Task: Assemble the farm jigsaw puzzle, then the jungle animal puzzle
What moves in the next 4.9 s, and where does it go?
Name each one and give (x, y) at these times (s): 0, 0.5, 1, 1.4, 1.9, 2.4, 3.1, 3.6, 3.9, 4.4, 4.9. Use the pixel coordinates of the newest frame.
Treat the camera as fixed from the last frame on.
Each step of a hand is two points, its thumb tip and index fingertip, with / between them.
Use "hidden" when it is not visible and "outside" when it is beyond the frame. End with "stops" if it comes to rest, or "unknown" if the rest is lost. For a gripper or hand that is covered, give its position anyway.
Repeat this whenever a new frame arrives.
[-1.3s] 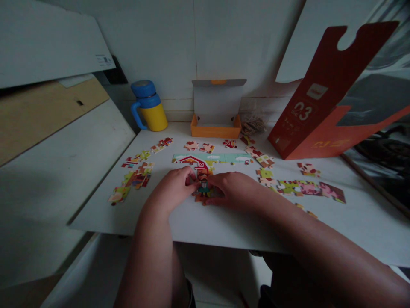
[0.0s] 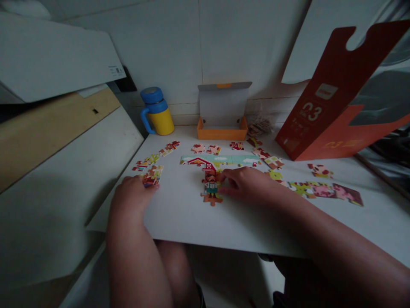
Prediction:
barn door puzzle piece with purple and yellow patches: hidden (149, 177) (187, 174) (208, 176) (217, 183) (214, 183) (192, 189) (197, 191) (195, 190) stops
right hand: (221, 190)/(221, 184) (223, 189)/(223, 185) (222, 187)/(223, 185) (221, 182)/(219, 180) (223, 175)/(222, 176) (221, 176)/(219, 176) (222, 185)/(221, 187) stops

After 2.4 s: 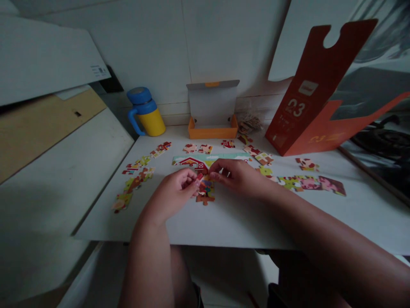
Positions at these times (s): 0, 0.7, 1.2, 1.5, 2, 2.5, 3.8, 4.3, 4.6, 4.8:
barn door puzzle piece with purple and yellow patches: (204, 183) (183, 190) (188, 192) (187, 191) (186, 189) (185, 190) (188, 192) (207, 193) stops
left hand: (201, 182)/(198, 183) (183, 189)/(183, 187) (188, 191)/(186, 189) (185, 189)/(184, 187) (181, 185)/(184, 185) (178, 183)/(184, 184) (185, 188)/(185, 186) (206, 189)/(210, 188) (203, 190)/(208, 189) (202, 189)/(207, 188)
right hand: (211, 176)/(210, 176) (213, 184)/(213, 186) (213, 186)/(213, 187) (214, 186)/(214, 188) (214, 186)/(214, 188) (214, 187)/(213, 189) (214, 187)/(214, 189) (209, 190)/(212, 193) stops

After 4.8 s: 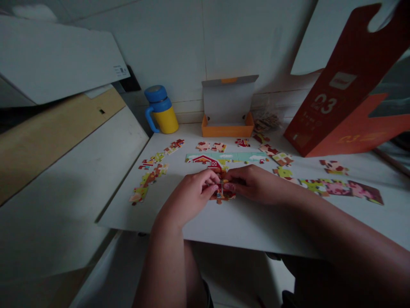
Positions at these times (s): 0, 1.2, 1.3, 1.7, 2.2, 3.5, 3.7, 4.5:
barn door puzzle piece with purple and yellow patches: (226, 188) (220, 181) (214, 171) (205, 166) (198, 165) (197, 166) (197, 168) (199, 170)
left hand: (217, 187)/(222, 186) (217, 181)/(215, 180) (211, 173)/(209, 171) (205, 167)/(203, 164) (194, 164)/(192, 160) (190, 162)/(192, 162) (189, 164)/(193, 163) (188, 171)/(192, 161)
right hand: (225, 188)/(229, 192) (310, 130)/(301, 142) (357, 136)/(347, 143) (348, 162)/(339, 165) (322, 172)/(318, 169) (282, 168)/(281, 170) (264, 159)/(266, 159) (252, 149)/(254, 146)

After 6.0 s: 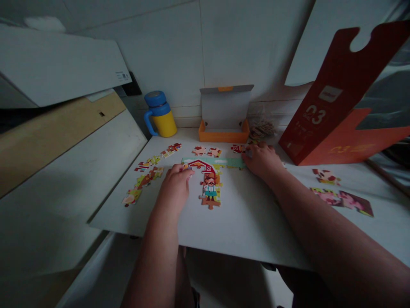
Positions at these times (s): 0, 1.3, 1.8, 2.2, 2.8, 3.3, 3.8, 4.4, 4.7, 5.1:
barn door puzzle piece with purple and yellow patches: (187, 170) (187, 178) (186, 178) (187, 177) (186, 178) (207, 187) (209, 186) (181, 181) stops
red barn window puzzle piece: (238, 149) (239, 150) (243, 148) (243, 147) (212, 166) (211, 168) (209, 172) (181, 168) stops
left hand: (186, 176)/(194, 172) (190, 180)/(188, 176) (189, 180)/(183, 177) (189, 180)/(181, 178) (190, 181)/(183, 177) (210, 183)/(207, 180) (210, 183)/(209, 185) (177, 173)/(179, 181) stops
right hand: (244, 154)/(247, 150) (236, 152)/(246, 148) (238, 154)/(244, 143) (238, 148)/(237, 147) (213, 164)/(215, 163) (210, 167)/(210, 165) (207, 171)/(209, 170) (212, 167)/(212, 167) (212, 168)/(211, 169) (211, 170)/(211, 171)

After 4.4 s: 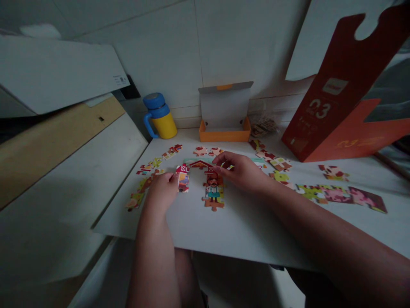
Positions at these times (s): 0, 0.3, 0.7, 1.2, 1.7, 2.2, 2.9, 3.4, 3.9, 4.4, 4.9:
left hand: (179, 175)/(181, 183) (180, 175)/(181, 183) (179, 174)/(180, 181) (181, 175)/(180, 176) (193, 180)/(192, 177) (192, 179)/(193, 174) (185, 185)/(185, 185) (184, 187)/(188, 182) (178, 186)/(192, 181) (179, 187)/(191, 181) (186, 187)/(191, 179)
right hand: (214, 168)/(214, 168) (214, 169)/(214, 169) (214, 170)/(213, 172) (213, 171)/(213, 173) (213, 174)/(211, 175) (213, 175)/(211, 176) stops

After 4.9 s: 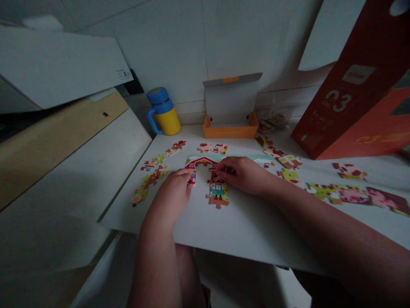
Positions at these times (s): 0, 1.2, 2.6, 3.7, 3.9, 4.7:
dark red and orange puzzle piece: (179, 145) (180, 144) (201, 169) (196, 176) stops
left hand: (190, 183)/(195, 175) (183, 145)/(180, 143) (203, 157)/(198, 161) (203, 160)/(199, 161) (201, 160)/(195, 163) (199, 168)/(187, 173)
right hand: (218, 174)/(216, 175) (218, 173)/(217, 174) (211, 174)/(210, 170) (211, 177)/(209, 178) (211, 178)/(211, 177) (207, 187)/(205, 186)

